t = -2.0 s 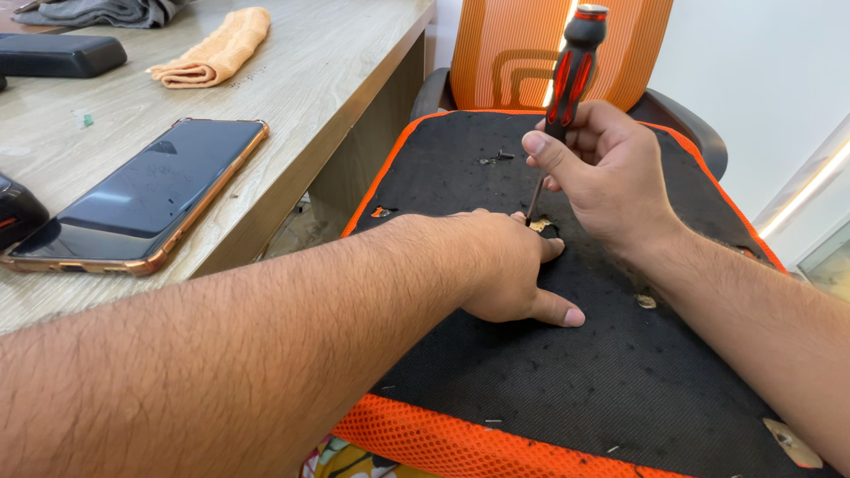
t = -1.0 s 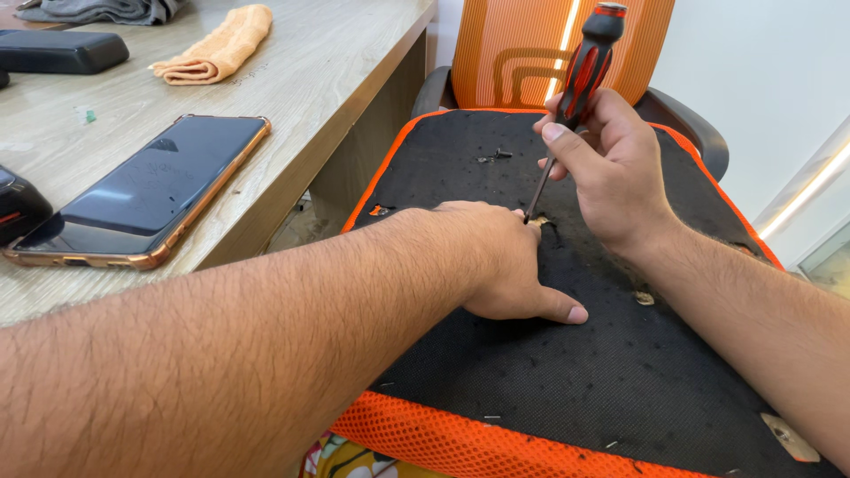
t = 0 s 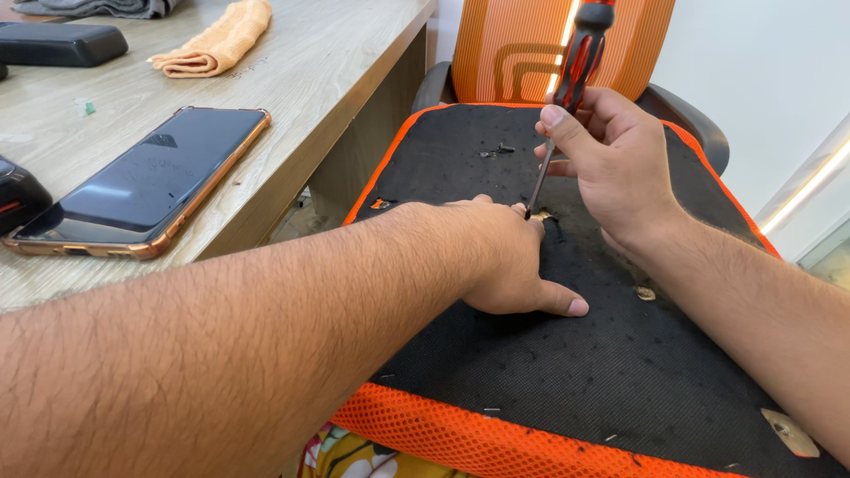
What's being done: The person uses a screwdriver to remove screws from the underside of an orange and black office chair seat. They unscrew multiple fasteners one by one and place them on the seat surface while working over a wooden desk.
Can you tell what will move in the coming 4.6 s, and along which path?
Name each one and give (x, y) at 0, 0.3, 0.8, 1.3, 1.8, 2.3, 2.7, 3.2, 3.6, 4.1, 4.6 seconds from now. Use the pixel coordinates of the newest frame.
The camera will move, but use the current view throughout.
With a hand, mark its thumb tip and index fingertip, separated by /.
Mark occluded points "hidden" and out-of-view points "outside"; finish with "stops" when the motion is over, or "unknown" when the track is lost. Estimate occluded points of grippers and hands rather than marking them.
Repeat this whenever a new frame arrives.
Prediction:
red and black screwdriver: (567, 97) (561, 101) (556, 104) (569, 79) (557, 99) (569, 101) (562, 109) (574, 114) (547, 108) (583, 61) (554, 108)
left hand: (585, 314)/(528, 230) (585, 314)/(524, 237) (593, 271)/(529, 206) (602, 180)/(613, 63) (606, 195)/(573, 94) (616, 196)/(572, 117) (607, 186)/(575, 120) (597, 203)/(586, 133) (555, 218)/(562, 113) (561, 200)/(601, 33) (555, 132)/outside
right hand: (552, 113)/(548, 103) (550, 114)/(543, 102) (543, 129)/(533, 120) (543, 149)/(542, 153) (535, 174)/(531, 181) (537, 177)/(538, 175) (538, 189)/(535, 186) (548, 193)/(547, 198) (550, 162)/(543, 152) (567, 141)/(551, 124) (562, 144)/(525, 140)

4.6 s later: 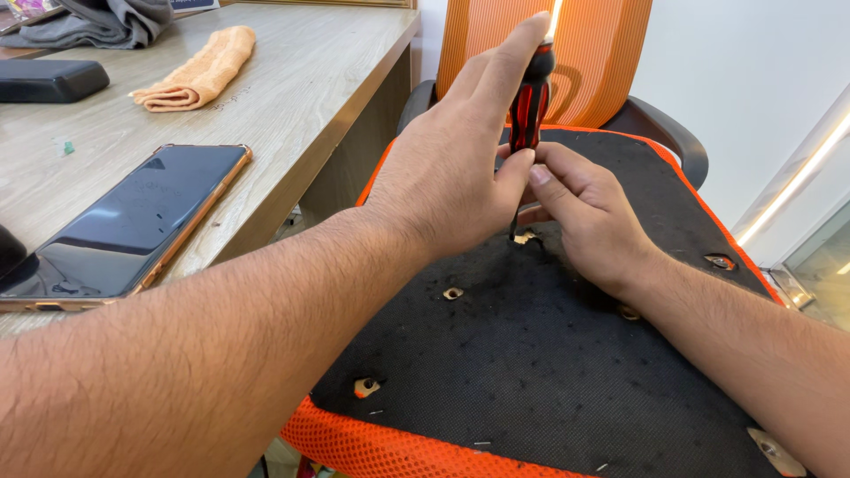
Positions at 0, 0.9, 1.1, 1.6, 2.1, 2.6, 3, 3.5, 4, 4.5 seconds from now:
red and black screwdriver: (525, 133) (546, 127) (537, 141) (557, 147) (520, 114) (494, 139) (486, 155) (504, 120) (522, 122) (521, 126)
left hand: (526, 157)/(537, 6) (595, 191)/(571, 24) (582, 185)/(558, 26) (598, 205)/(602, 25) (525, 122)/(516, 10) (490, 103)/(463, 56) (481, 140)/(461, 96) (517, 125)/(502, 38) (533, 128)/(513, 40) (520, 141)/(507, 24)
right hand: (536, 166)/(500, 162) (541, 135)/(533, 136) (567, 117)/(507, 136) (540, 133)/(513, 135) (530, 155)/(510, 153) (510, 158)/(489, 165) (495, 166)/(482, 177) (516, 160)/(488, 150) (506, 164)/(493, 160) (523, 150)/(491, 158)

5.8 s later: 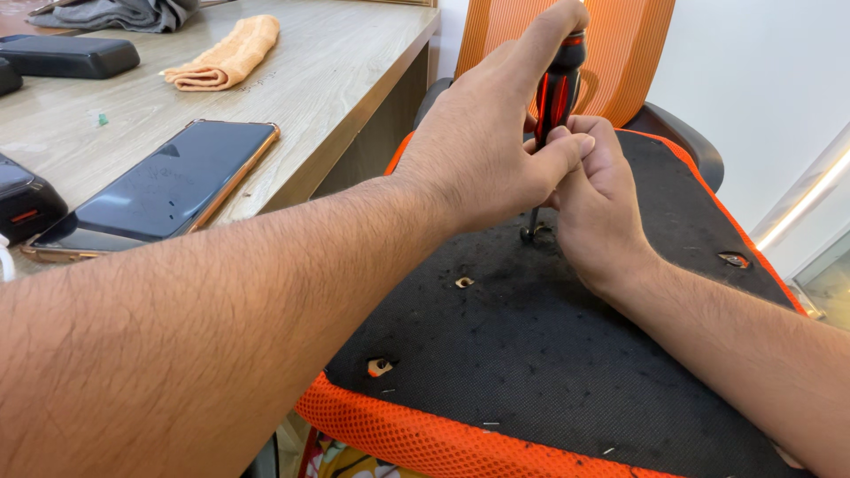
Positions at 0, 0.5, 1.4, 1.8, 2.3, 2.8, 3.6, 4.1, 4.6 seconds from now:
red and black screwdriver: (550, 122) (548, 123) (556, 118) (554, 121) (544, 127) (548, 125) (548, 135) (526, 132) (527, 128)
left hand: (572, 140)/outside (564, 141)/(564, 9) (577, 148)/(570, 7) (577, 152)/(573, 13) (571, 165)/outside (551, 167)/(557, 16) (562, 97)/(547, 89) (562, 145)/(515, 167) (541, 139)/(509, 141)
right hand: (559, 132)/(543, 137) (564, 132)/(534, 137) (562, 136)/(547, 130) (558, 132)/(546, 125) (555, 129)/(535, 123) (551, 135)/(538, 130) (531, 153)/(519, 149) (515, 181)/(508, 180) (528, 165)/(514, 154)

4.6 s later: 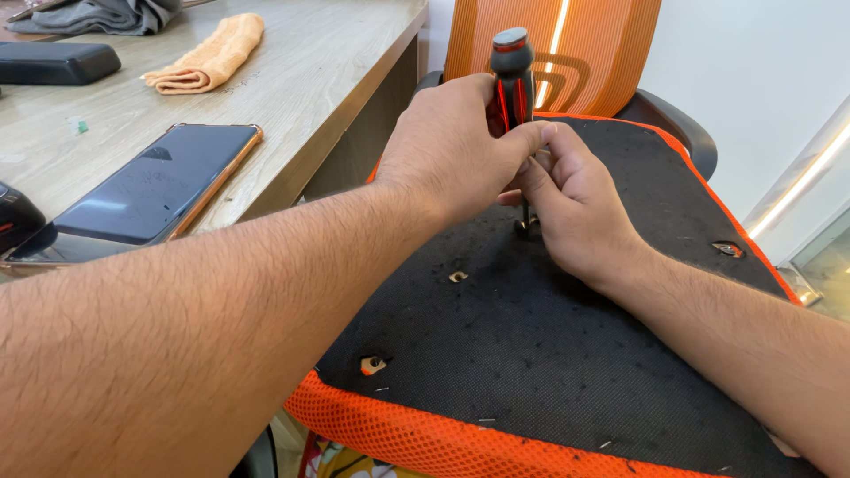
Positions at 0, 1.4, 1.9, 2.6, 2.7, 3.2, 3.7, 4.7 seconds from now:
red and black screwdriver: (518, 119) (529, 126) (522, 116) (523, 126) (529, 129) (545, 124) (542, 127) (575, 118)
left hand: (532, 131)/(499, 133) (561, 141)/(513, 154) (535, 132)/(503, 141) (544, 151)/(505, 161) (555, 151)/(520, 166) (566, 155)/(537, 159) (554, 170)/(515, 172) (540, 147)/(534, 126)
right hand: (519, 157)/(506, 146) (504, 168)/(490, 182) (518, 149)/(479, 174) (502, 169)/(476, 186) (504, 178)/(482, 196) (506, 181)/(486, 194) (501, 180)/(483, 186) (559, 135)/(559, 108)

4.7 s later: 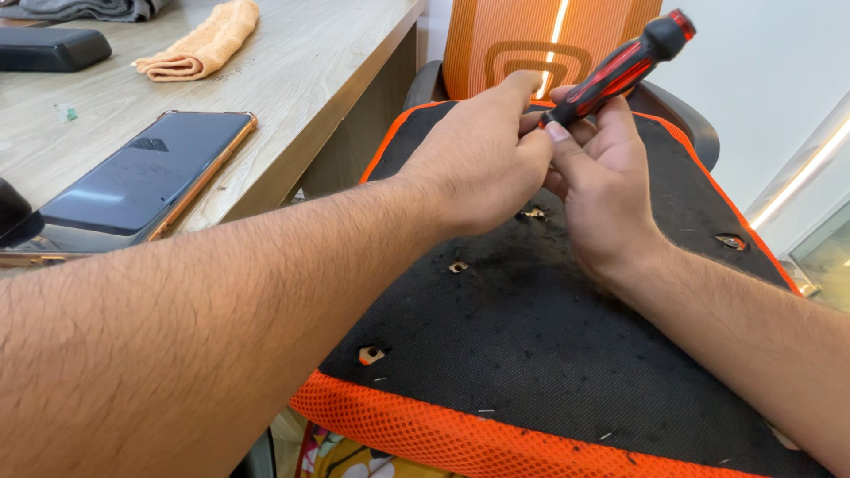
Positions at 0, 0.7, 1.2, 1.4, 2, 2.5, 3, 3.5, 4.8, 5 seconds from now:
red and black screwdriver: (574, 105) (545, 124) (568, 128) (561, 126) (547, 108) (538, 115) (534, 116) (526, 113) stops
left hand: (538, 134)/(532, 113) (487, 205)/(477, 200) (503, 220)/(505, 213) (497, 218)/(499, 212) (491, 222)/(487, 212) (499, 216)/(503, 174) (489, 219)/(492, 202) (487, 217)/(501, 177) (493, 221)/(499, 183) (497, 224)/(501, 175)
right hand: (557, 122)/(557, 95) (556, 111)/(528, 100) (626, 79)/(556, 86) (613, 75)/(552, 86) (538, 110)/(536, 109) (519, 131)/(508, 137) (517, 143)/(519, 136) (534, 135)/(505, 135) (524, 134)/(506, 134) (531, 131)/(506, 130)

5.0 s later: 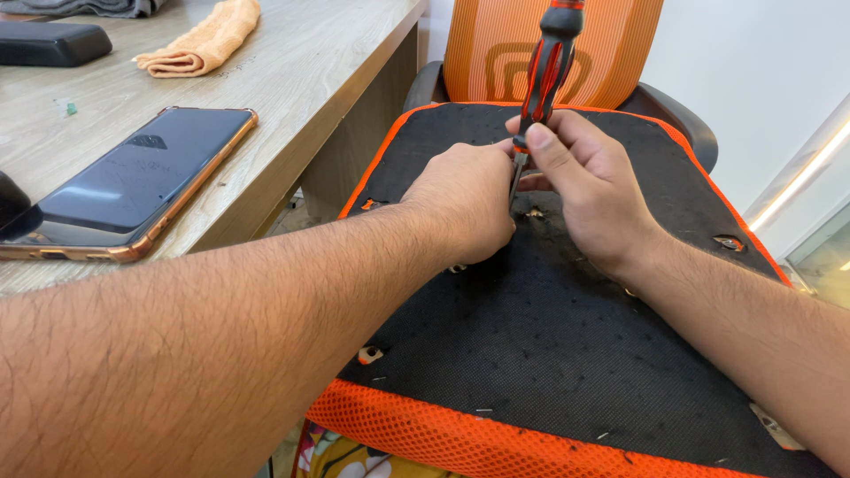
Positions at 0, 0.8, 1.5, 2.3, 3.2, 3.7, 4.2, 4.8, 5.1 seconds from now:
left hand: (501, 224)/(505, 175) (499, 224)/(499, 189) (489, 214)/(502, 176) (489, 214)/(499, 182) (489, 215)/(496, 192) (488, 217)/(495, 183) (493, 218)/(496, 188) (509, 216)/(502, 190) (508, 217)/(504, 187)
right hand: (537, 131)/(511, 130) (538, 135)/(514, 130) (540, 138)/(517, 131) (527, 138)/(505, 132) (519, 137)/(510, 134) (534, 143)/(513, 138) (537, 135)/(503, 136) (523, 144)/(505, 140) (518, 140)/(508, 143)

